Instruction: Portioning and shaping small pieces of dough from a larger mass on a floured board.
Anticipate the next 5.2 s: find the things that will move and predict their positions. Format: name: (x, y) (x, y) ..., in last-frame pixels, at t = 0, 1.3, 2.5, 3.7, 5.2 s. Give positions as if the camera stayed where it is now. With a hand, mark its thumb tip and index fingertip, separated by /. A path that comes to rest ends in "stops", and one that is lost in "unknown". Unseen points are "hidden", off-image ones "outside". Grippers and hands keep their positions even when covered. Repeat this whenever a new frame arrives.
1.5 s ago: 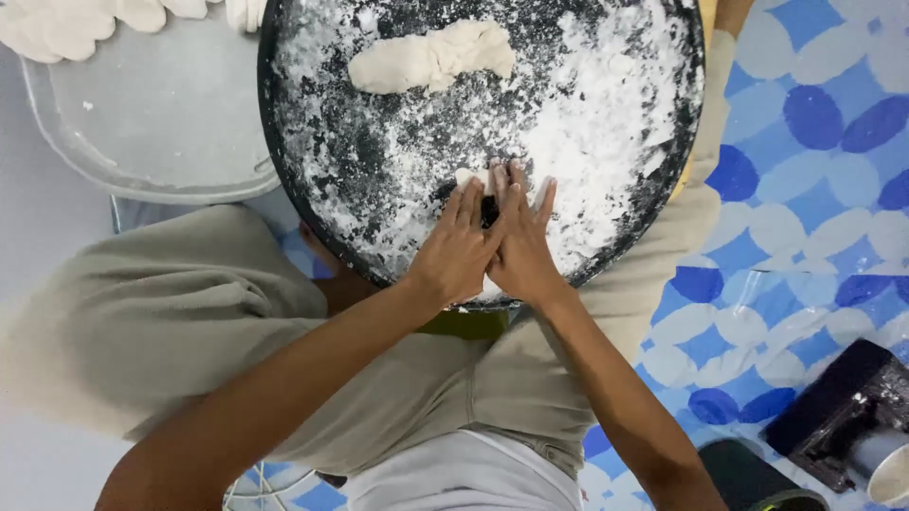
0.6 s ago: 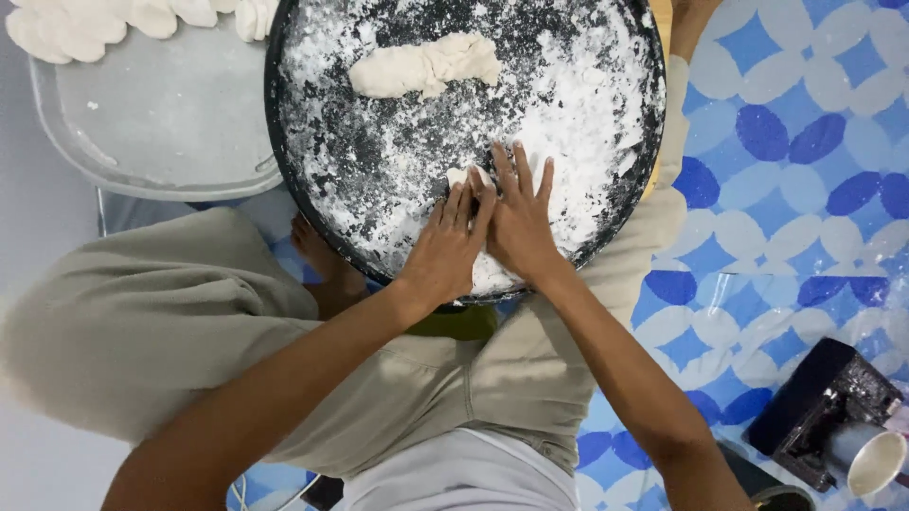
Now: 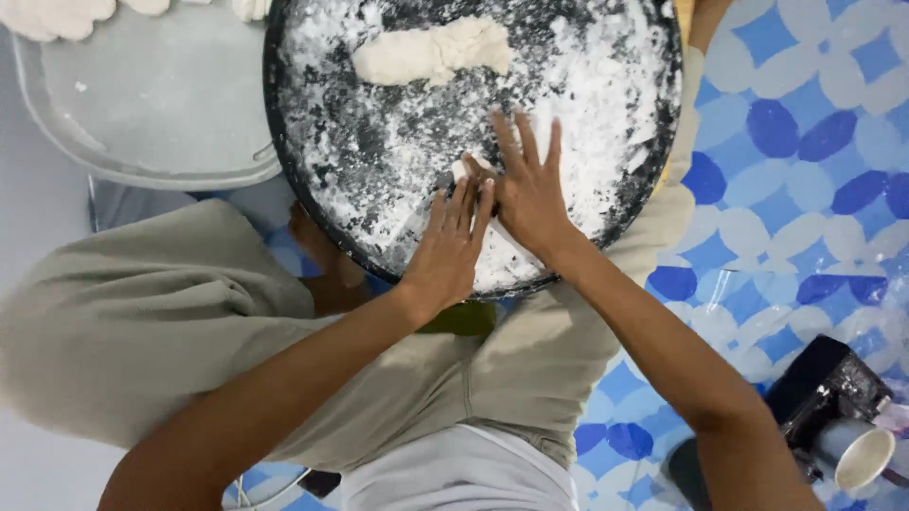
left hand: (468, 251)/(496, 188) (470, 267)/(482, 201) (472, 237)/(491, 185) (467, 234)/(466, 184) (461, 221)/(479, 166)
right hand: (485, 174)/(458, 157) (520, 216)/(486, 169) (529, 183)/(498, 165) (529, 164)/(538, 118) (488, 182)/(479, 148)

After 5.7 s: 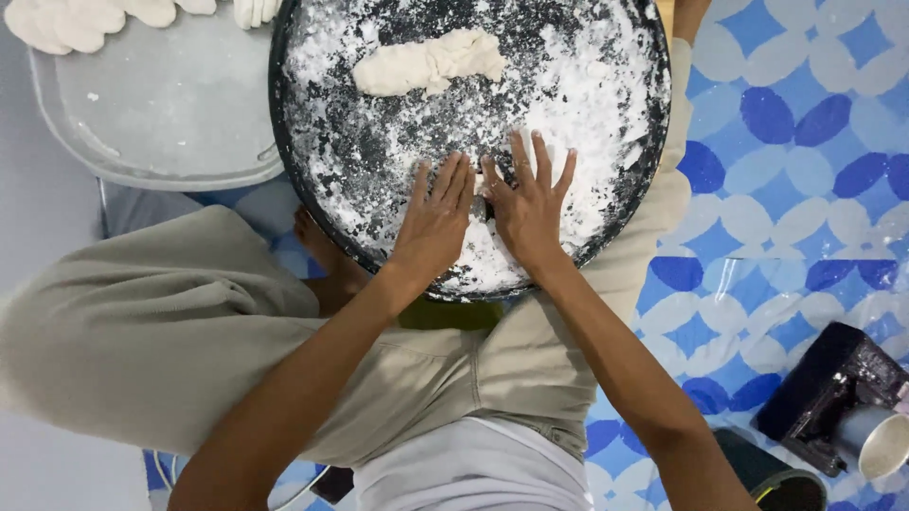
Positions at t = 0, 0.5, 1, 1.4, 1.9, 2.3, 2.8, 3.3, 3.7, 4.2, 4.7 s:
small white dough piece: (478, 185) (479, 186) (469, 189) (485, 207) (483, 213) (489, 177) (509, 164) (510, 156) (503, 148) (519, 156) (502, 144)
left hand: (461, 222)/(474, 171) (492, 267)/(478, 191) (485, 281)/(474, 200) (469, 226)/(464, 188) (454, 216)/(467, 203) (474, 195)/(470, 179) (497, 186)/(498, 156) (495, 146)/(478, 158) (460, 110)/(478, 168) (513, 158)/(491, 186) (476, 121)/(479, 190)
right hand: (497, 185)/(480, 153) (490, 183)/(494, 184) (490, 226)/(482, 176) (483, 246)/(480, 202) (484, 216)/(487, 211) (502, 177)/(507, 173) (524, 138)/(519, 178) (523, 140)/(514, 165) (518, 144)/(516, 132) (558, 137)/(531, 137) (522, 156)/(544, 110)

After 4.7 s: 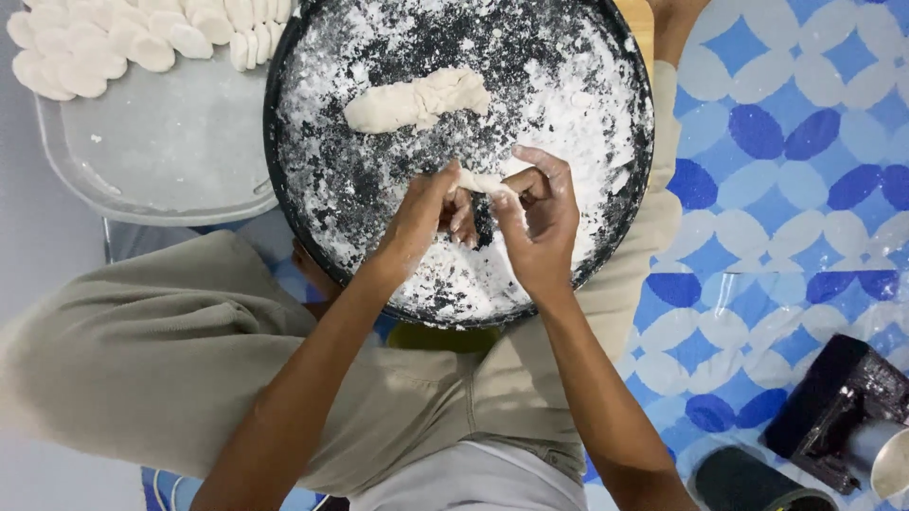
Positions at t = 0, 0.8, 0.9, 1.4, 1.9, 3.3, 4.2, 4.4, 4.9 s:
small white dough piece: (481, 182) (500, 192) (497, 198) (469, 182) (449, 184) (455, 161) (463, 216) (486, 197) (445, 169)
left hand: (455, 161)/(462, 226) (490, 198)/(499, 181) (493, 202)/(492, 190) (446, 156)/(452, 228) (483, 175)/(485, 161) (469, 164)/(461, 109) (487, 293)/(491, 141) (477, 179)/(506, 176) (471, 179)/(476, 148)
right hand: (501, 193)/(520, 149) (529, 186)/(490, 206) (519, 189)/(495, 224) (469, 186)/(470, 174) (452, 194)/(506, 137) (440, 205)/(496, 125) (469, 237)/(459, 191) (483, 205)/(483, 188) (451, 200)/(479, 124)

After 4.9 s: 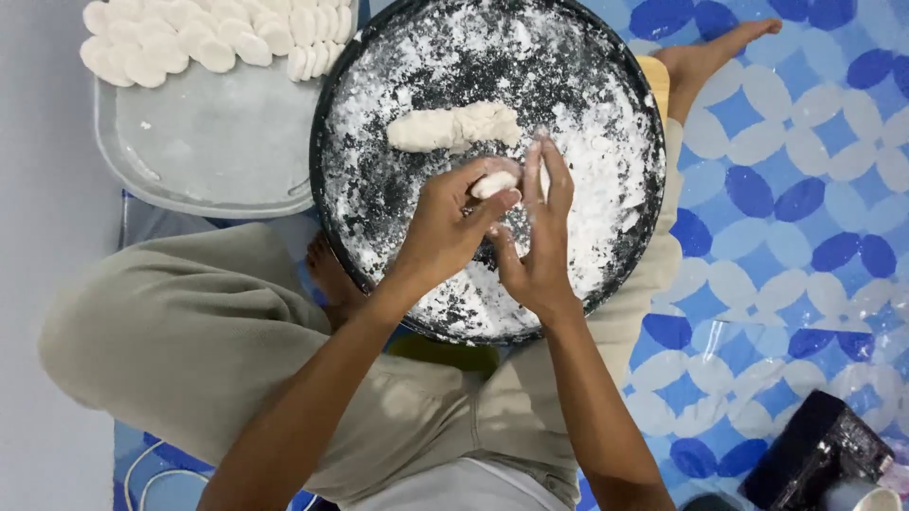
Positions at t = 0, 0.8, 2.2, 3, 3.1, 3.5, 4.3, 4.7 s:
small white dough piece: (494, 185) (524, 211) (528, 199) (505, 169) (497, 166) (504, 172) (529, 187) (530, 188)
left hand: (520, 196)/(523, 170) (516, 175)/(523, 162) (563, 184)/(501, 149) (529, 175)/(507, 152) (515, 172)/(496, 150) (511, 164)/(497, 130) (557, 194)/(534, 150) (558, 202)/(541, 213)
right hand: (493, 214)/(532, 148) (497, 216)/(512, 179) (510, 204)/(520, 160) (509, 187)/(520, 159) (510, 193)/(516, 157) (511, 186)/(511, 167) (522, 189)/(531, 171) (525, 180)/(527, 175)

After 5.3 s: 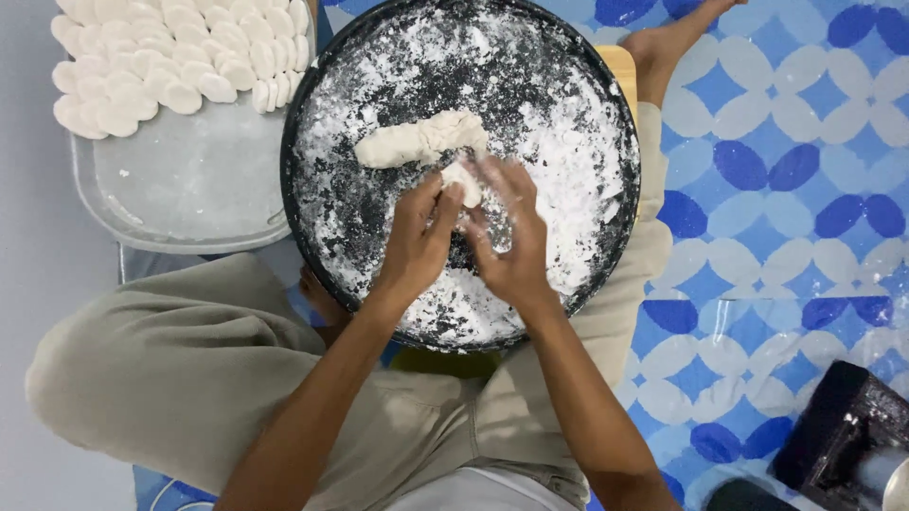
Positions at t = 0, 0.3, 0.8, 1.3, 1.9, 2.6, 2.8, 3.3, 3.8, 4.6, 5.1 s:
small white dough piece: (462, 183) (487, 209) (495, 200) (464, 178) (521, 199) (491, 210) (492, 210) (513, 198) (532, 203) (517, 200) (511, 206)
left hand: (460, 185)/(474, 189) (491, 203)/(505, 210) (515, 203)/(507, 213) (463, 191)/(476, 205) (451, 171)/(499, 216) (442, 172)/(452, 169) (435, 172)/(447, 164) (443, 174)/(451, 171) (444, 176)/(454, 178) (447, 174)/(458, 168) (450, 178)/(462, 175)
right hand: (468, 215)/(485, 162) (475, 215)/(472, 179) (500, 196)/(487, 185) (468, 205)/(522, 137) (520, 201)/(516, 164) (496, 212)/(487, 198) (493, 216)/(508, 166) (526, 200)/(514, 165) (528, 205)/(520, 182) (530, 203)/(507, 189) (509, 212)/(489, 201)

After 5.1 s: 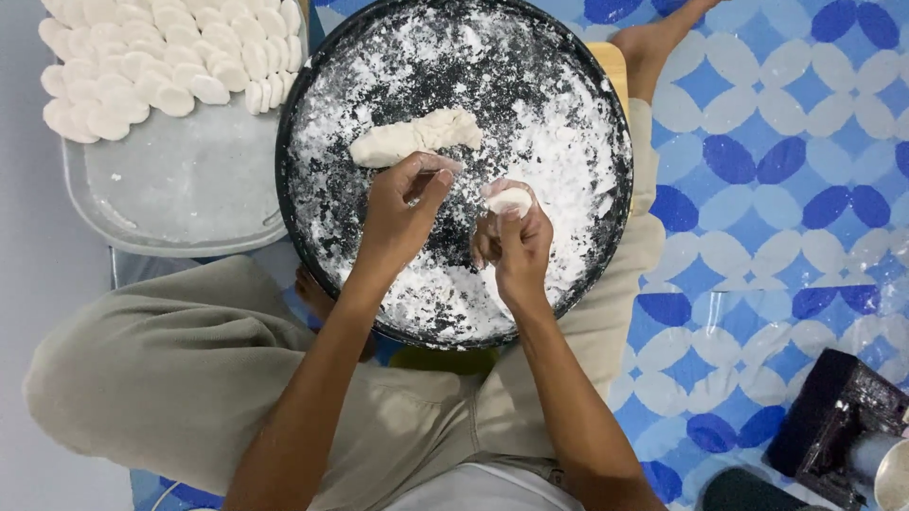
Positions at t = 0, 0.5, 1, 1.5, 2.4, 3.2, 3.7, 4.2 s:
small white dough piece: (510, 202) (492, 190) (511, 193) (487, 214) (506, 221) (517, 242) (500, 241) (517, 227)
left hand: (450, 174)/(461, 172) (455, 176)/(463, 173) (450, 174)/(460, 167) (493, 207)/(502, 214) (505, 223)/(494, 246) (524, 222)/(502, 263) (501, 214)/(492, 253) (524, 244)/(495, 265)
right hand: (508, 207)/(487, 196) (527, 200)/(487, 161) (503, 205)/(511, 160) (484, 214)/(489, 174) (506, 208)/(486, 183) (496, 215)/(478, 181) (468, 223)/(455, 182) (482, 222)/(500, 182)

